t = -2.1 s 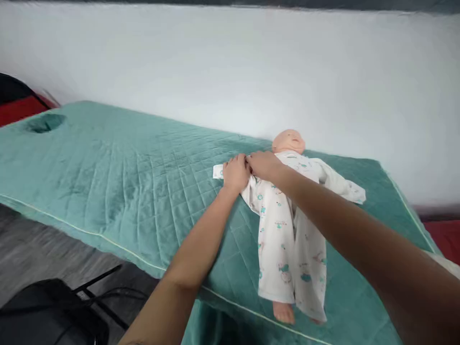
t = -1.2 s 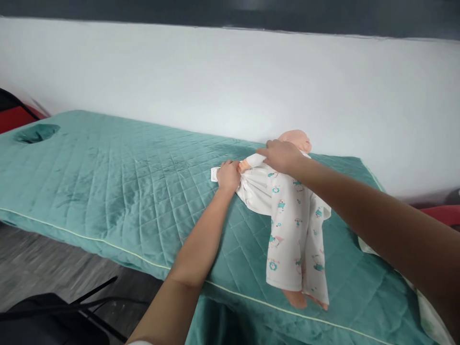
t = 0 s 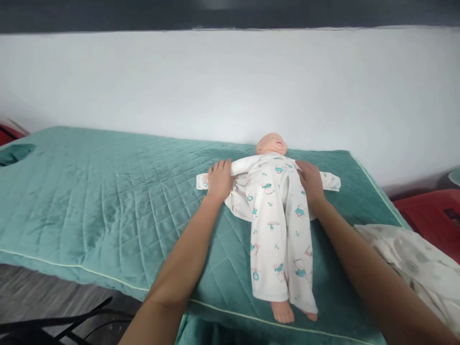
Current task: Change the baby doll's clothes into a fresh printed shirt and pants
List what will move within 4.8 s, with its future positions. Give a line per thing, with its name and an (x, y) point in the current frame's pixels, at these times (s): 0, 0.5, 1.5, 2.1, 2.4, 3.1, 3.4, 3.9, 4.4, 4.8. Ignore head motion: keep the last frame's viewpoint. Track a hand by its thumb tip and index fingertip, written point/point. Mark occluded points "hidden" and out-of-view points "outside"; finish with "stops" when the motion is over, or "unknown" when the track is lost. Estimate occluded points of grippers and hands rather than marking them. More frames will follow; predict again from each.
baby doll: (272, 172) (273, 170) (262, 164) (259, 166) (258, 163) (254, 167) (258, 168) (257, 165) stops
white pants with teal print: (280, 230) (280, 230) (280, 230) (280, 230) (280, 230) (280, 230) (280, 230) (280, 230) (263, 218) (264, 220)
white printed baby shirt: (239, 198) (239, 198) (304, 195) (305, 194) (303, 192) (303, 193) (308, 195) (320, 192) stops
left hand: (231, 175)/(231, 160) (240, 168)/(243, 162) (293, 169)/(294, 167) (295, 162)/(295, 159) (294, 160)/(294, 157) (289, 165)/(290, 160) (295, 172)/(295, 164) (238, 168)/(240, 165) (244, 160)/(247, 157) (251, 165)/(249, 158)
right hand: (298, 171)/(294, 163) (306, 171)/(299, 163) (310, 174)/(306, 164) (310, 169)/(307, 166) (315, 169)/(312, 167) (319, 171)/(319, 166) (324, 174)/(320, 163) (280, 175)/(277, 162) (269, 166)/(270, 153) (264, 165)/(267, 154)

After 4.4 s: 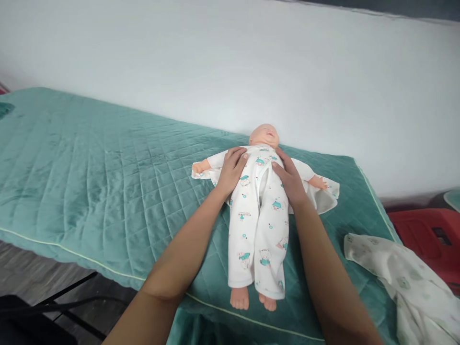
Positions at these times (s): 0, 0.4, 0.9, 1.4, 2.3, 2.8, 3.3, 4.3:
white pants with teal print: (259, 218) (259, 220) (258, 225) (257, 227) (257, 227) (258, 230) (257, 233) (257, 238)
left hand: (247, 155)/(250, 152) (253, 161)/(252, 153) (254, 165)/(251, 160) (252, 166)/(250, 165) (250, 167)/(252, 166) (247, 171)/(246, 176) (236, 193)/(236, 197) (238, 191)/(237, 196)
right hand: (273, 164)/(276, 150) (267, 163)/(272, 151) (265, 167)/(275, 166) (272, 167)/(278, 176) (280, 161)/(285, 179) (278, 163)/(286, 182) (277, 167)/(282, 187) (296, 202)/(288, 208)

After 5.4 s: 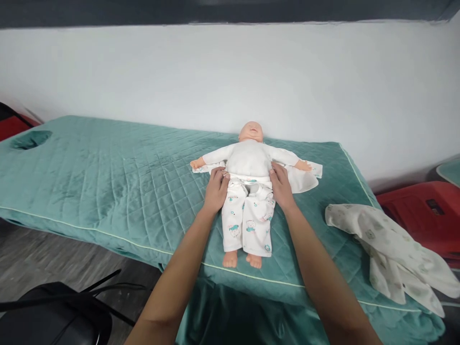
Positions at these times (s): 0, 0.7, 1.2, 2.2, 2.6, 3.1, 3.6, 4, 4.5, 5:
left hand: (228, 175)/(229, 178) (227, 174)/(229, 178) (227, 174)/(229, 179) (227, 174)/(227, 173) (229, 174)/(228, 171) (228, 176)/(228, 180) (227, 188)/(227, 196) (236, 195)/(228, 191) stops
right hand: (271, 170)/(270, 164) (269, 167)/(269, 160) (269, 167)/(269, 161) (262, 177)/(262, 176) (261, 178)/(264, 188) (260, 179)/(264, 188) (260, 179)/(266, 188) (267, 181)/(269, 194) (273, 194)/(273, 207) (270, 189)/(277, 205)

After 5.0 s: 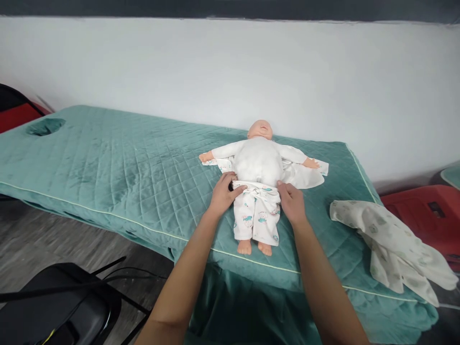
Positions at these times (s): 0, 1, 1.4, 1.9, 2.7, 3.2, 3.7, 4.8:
white pants with teal print: (257, 211) (256, 206) (257, 205) (256, 193) (257, 199) (257, 204) (259, 209) (258, 235)
left hand: (244, 186)/(238, 184) (244, 192)/(238, 175) (245, 187)/(239, 173) (246, 175)/(242, 167) (243, 188)/(243, 187) (242, 194)/(242, 197) (260, 237)/(247, 202) (242, 240)/(251, 219)
right hand: (278, 182)/(284, 198) (265, 202)/(274, 182) (265, 197)/(274, 182) (263, 182)/(269, 179) (270, 187)/(274, 190) (270, 199)/(277, 204) (271, 200)/(272, 202) (266, 242)/(265, 218)

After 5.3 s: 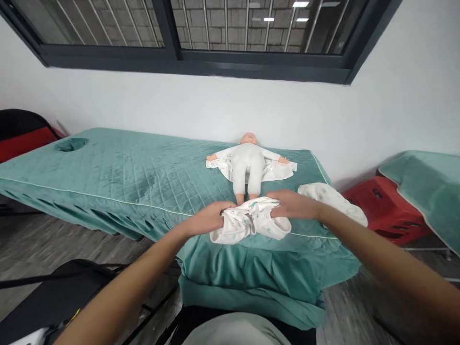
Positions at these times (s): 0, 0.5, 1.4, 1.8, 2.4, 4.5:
baby doll: (248, 159) (248, 159) (248, 159) (248, 159) (248, 159) (232, 152)
white pants with teal print: (250, 219) (262, 206) (285, 209) (272, 174) (224, 133) (216, 190)
left hand: (239, 220)/(241, 219) (239, 182)/(236, 170) (293, 157)/(270, 158) (255, 122)/(236, 132) (235, 145)/(227, 137) (221, 155)/(225, 156)
right hand: (271, 214)/(270, 211) (288, 176)/(300, 160) (322, 106)/(318, 138) (324, 105)/(302, 138) (225, 115)/(232, 118) (233, 135)/(243, 136)

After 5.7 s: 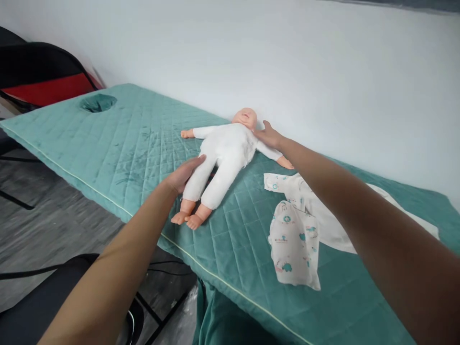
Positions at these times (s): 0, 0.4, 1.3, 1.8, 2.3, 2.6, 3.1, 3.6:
white printed baby shirt: (327, 216) (358, 228) hidden hidden hidden hidden hidden (160, 337)
left hand: (207, 157)/(214, 165) (213, 178)/(210, 171) (451, 282)/outside outside unknown
right hand: (250, 130)/(262, 122) (316, 172)/(321, 165) outside outside unknown

